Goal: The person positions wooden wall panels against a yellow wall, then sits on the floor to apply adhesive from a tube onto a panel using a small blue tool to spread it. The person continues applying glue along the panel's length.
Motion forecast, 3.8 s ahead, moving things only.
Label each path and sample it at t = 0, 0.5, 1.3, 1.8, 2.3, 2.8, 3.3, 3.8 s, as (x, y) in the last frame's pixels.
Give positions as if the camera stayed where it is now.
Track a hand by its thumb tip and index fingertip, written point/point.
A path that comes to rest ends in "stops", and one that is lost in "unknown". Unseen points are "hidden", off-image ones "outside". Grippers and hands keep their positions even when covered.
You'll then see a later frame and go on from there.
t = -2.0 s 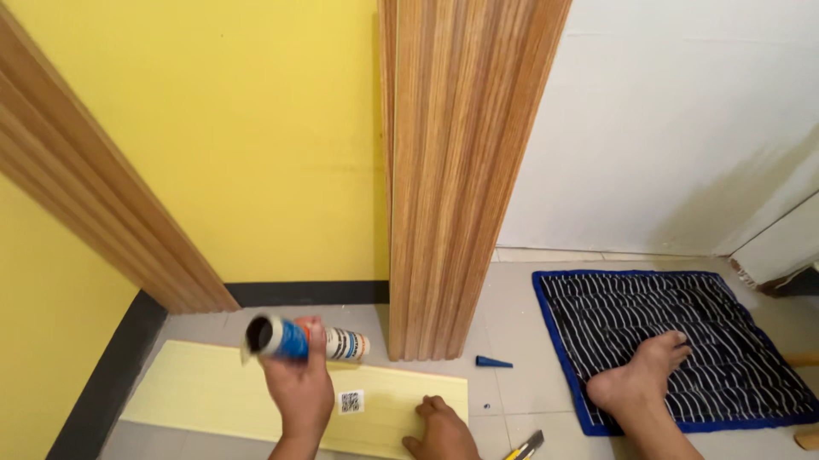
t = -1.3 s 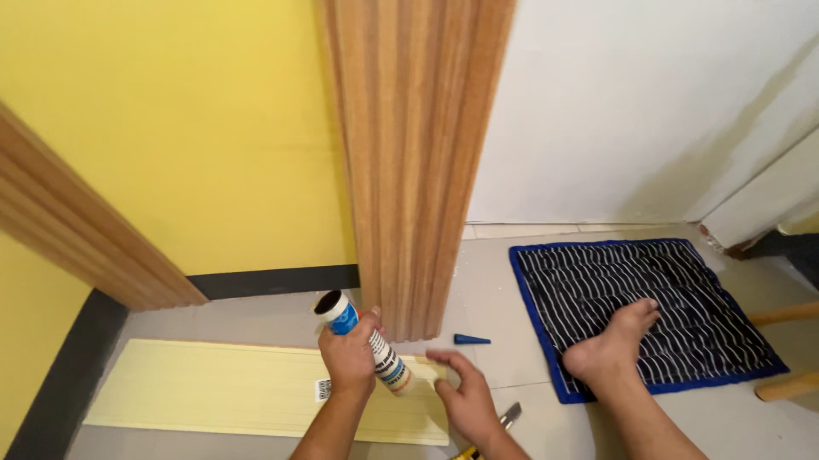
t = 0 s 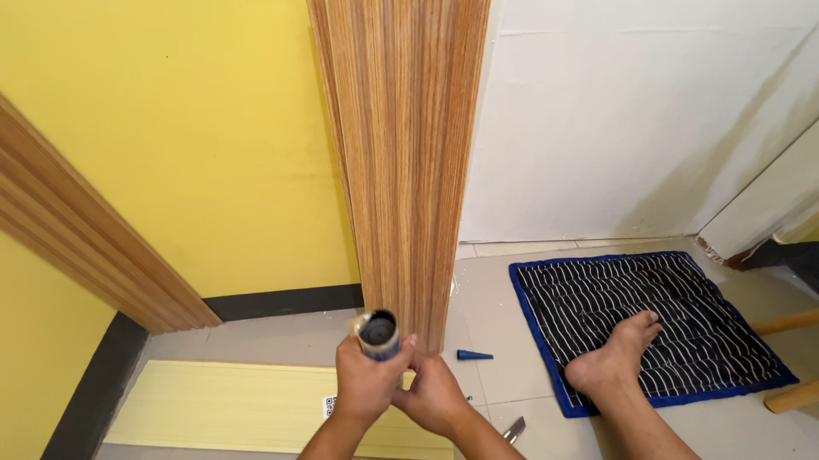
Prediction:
white adhesive tube: (384, 348) (395, 341) (345, 335) (318, 358) (304, 375) (354, 351) (364, 347) (355, 351)
left hand: (413, 339)/(402, 348) (419, 351)/(391, 320) (355, 319)/(345, 318) (340, 348)/(331, 347) (350, 347)/(337, 338) (369, 353)/(358, 353) (362, 314)/(363, 320) (333, 314)/(340, 333)
right hand: (656, 317)/(657, 334) (660, 317)/(658, 334) (662, 316)/(659, 332) (654, 315)/(652, 330) (648, 319)/(650, 336) (622, 302)/(639, 332) (660, 317)/(659, 335) (669, 313)/(665, 331)

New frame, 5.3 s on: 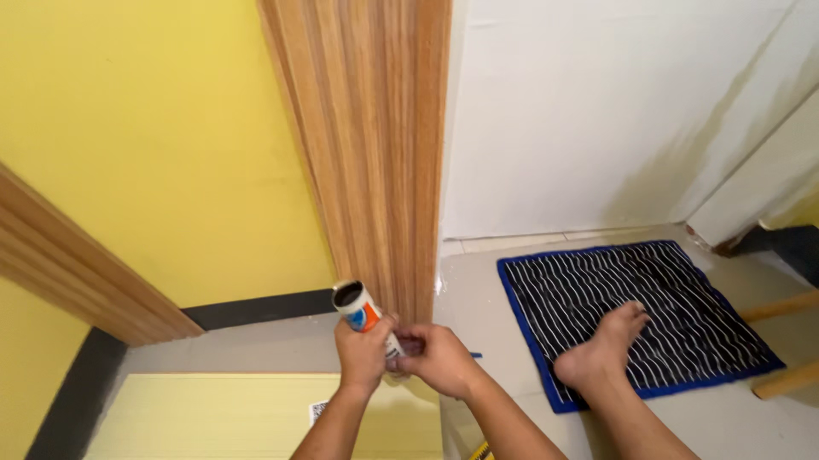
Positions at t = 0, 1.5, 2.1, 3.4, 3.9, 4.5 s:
white adhesive tube: (374, 327) (366, 347) (326, 373) (346, 375) (360, 376) (386, 373)
left hand: (388, 318)/(381, 319) (396, 356)/(374, 324) (347, 367)/(334, 357) (343, 395)/(347, 371) (373, 410)/(369, 368) (399, 399)/(393, 374)
right hand: (640, 304)/(642, 323) (644, 301)/(645, 319) (634, 299)/(636, 319) (673, 302)/(665, 315) (673, 305)/(666, 318) (682, 303)/(675, 317)

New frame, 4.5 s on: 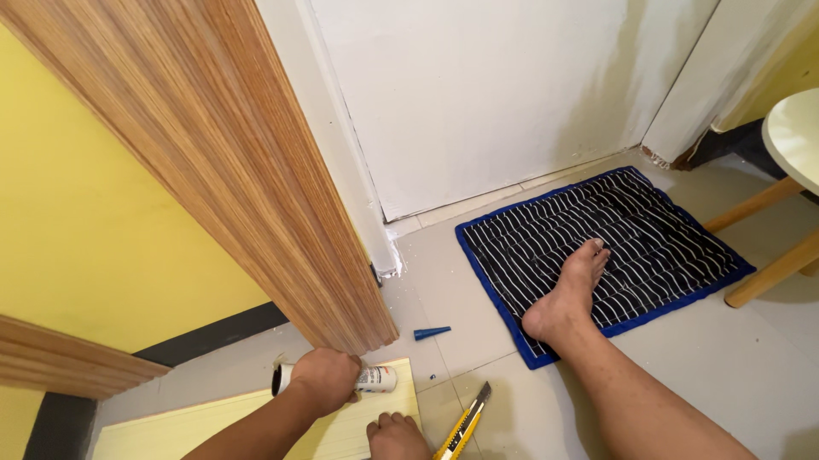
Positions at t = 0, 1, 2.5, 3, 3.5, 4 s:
white adhesive tube: (335, 379) (344, 383) (338, 380) (335, 380) (287, 373) (259, 373)
left hand: (353, 403)/(345, 378) (353, 387)/(351, 387) (334, 347)/(321, 335) (328, 347)/(324, 340) (259, 342)/(249, 323) (250, 349)/(224, 345)
right hand: (601, 242)/(605, 256) (598, 241)/(602, 256) (338, 369)/(333, 351) (330, 374)/(333, 359) (284, 392)/(293, 369) (265, 384)/(265, 366)

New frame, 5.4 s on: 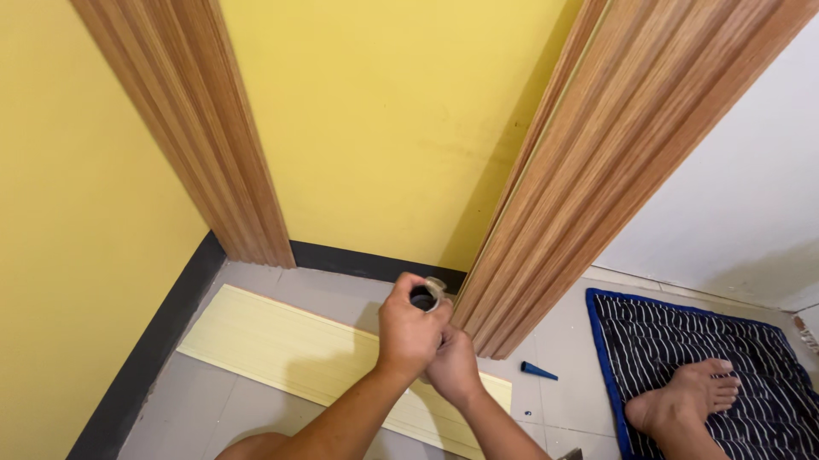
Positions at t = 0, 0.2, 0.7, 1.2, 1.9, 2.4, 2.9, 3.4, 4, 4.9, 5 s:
white adhesive tube: (430, 319) (440, 320) (432, 317) (433, 327) (424, 321) (431, 317) (476, 329) (499, 346) (492, 352) (480, 339) (473, 335)
left hand: (447, 301)/(430, 289) (462, 305)/(448, 292) (454, 303)/(439, 293) (456, 315)/(442, 299) (448, 309)/(435, 297) (455, 301)/(439, 290) (500, 311)/(484, 299) (532, 333)/(518, 319) (498, 317)/(505, 307) (476, 303)/(489, 298) (468, 301)/(480, 296)
right hand: (413, 343)/(414, 338) (415, 335)/(422, 309) (410, 332)/(422, 313) (411, 341)/(418, 324) (399, 332)/(403, 316) (410, 333)/(413, 331) (450, 346)/(455, 328) (465, 353)/(476, 334) (461, 352)/(462, 351) (453, 338)/(455, 337) (445, 336)/(448, 334)

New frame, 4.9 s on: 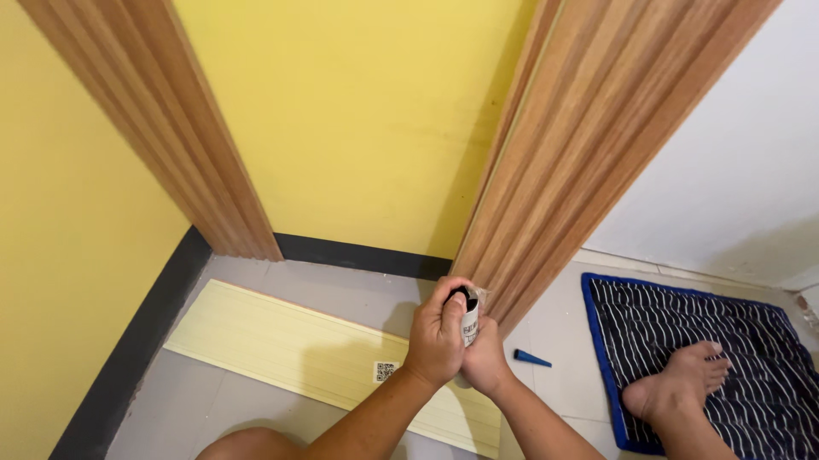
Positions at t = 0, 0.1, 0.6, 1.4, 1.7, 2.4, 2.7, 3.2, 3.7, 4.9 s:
white adhesive tube: (467, 331) (460, 327) (365, 291) (313, 298) (259, 299) (219, 307) (217, 299) (260, 295) (366, 374) (371, 421)
small blue nozzle: (532, 359) (532, 359) (532, 359) (532, 359) (532, 359) (532, 359) (532, 359) (532, 359) (529, 363) (394, 383)
left hand: (459, 295)/(473, 290) (451, 293)/(464, 287) (351, 257)/(361, 250) (334, 293)/(331, 294) (278, 290)/(271, 291) (233, 296)/(228, 300) (235, 291)/(227, 294) (273, 285)/(264, 290) (359, 359)/(358, 359) (379, 383)/(366, 365)
right hand: (442, 331)/(443, 329) (434, 329)/(437, 327) (349, 301)/(353, 301) (356, 348)/(362, 283) (490, 372)/(489, 347) (446, 421)/(442, 397) (435, 450)/(434, 409) (432, 448)/(438, 412) (547, 378)/(541, 362) (403, 392)/(406, 379)

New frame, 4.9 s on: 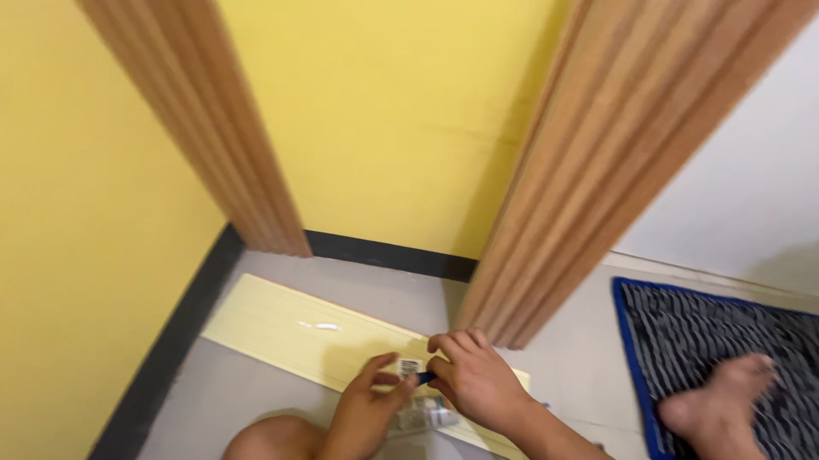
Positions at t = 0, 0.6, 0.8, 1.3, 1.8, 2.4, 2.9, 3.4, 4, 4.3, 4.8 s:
white adhesive tube: (407, 415) (407, 415) (397, 415) (403, 416) (402, 416) (393, 394) (381, 341) (407, 351) (409, 355) (437, 366) (475, 376)
small blue nozzle: (424, 378) (337, 332) (309, 320) (323, 325) (242, 309) (237, 297) (229, 299) (228, 306) (278, 319) (278, 314) (351, 343)
left hand: (408, 378)/(395, 360) (341, 345)/(335, 336) (317, 334)/(309, 332) (325, 341)/(317, 340) (247, 323)/(239, 325) (242, 315)/(238, 315) (233, 313)/(230, 314) (234, 319)/(230, 318) (275, 330)/(274, 333) (281, 335)/(277, 328) (334, 359)/(347, 348)
right hand: (433, 387)/(436, 376) (379, 366)/(374, 337) (405, 415)/(401, 397) (401, 415)/(400, 404) (399, 419)/(397, 402) (396, 419)/(393, 385) (384, 363)/(392, 347) (402, 374)/(415, 351) (406, 376)/(418, 356) (436, 390)/(448, 370) (470, 396)/(479, 373)

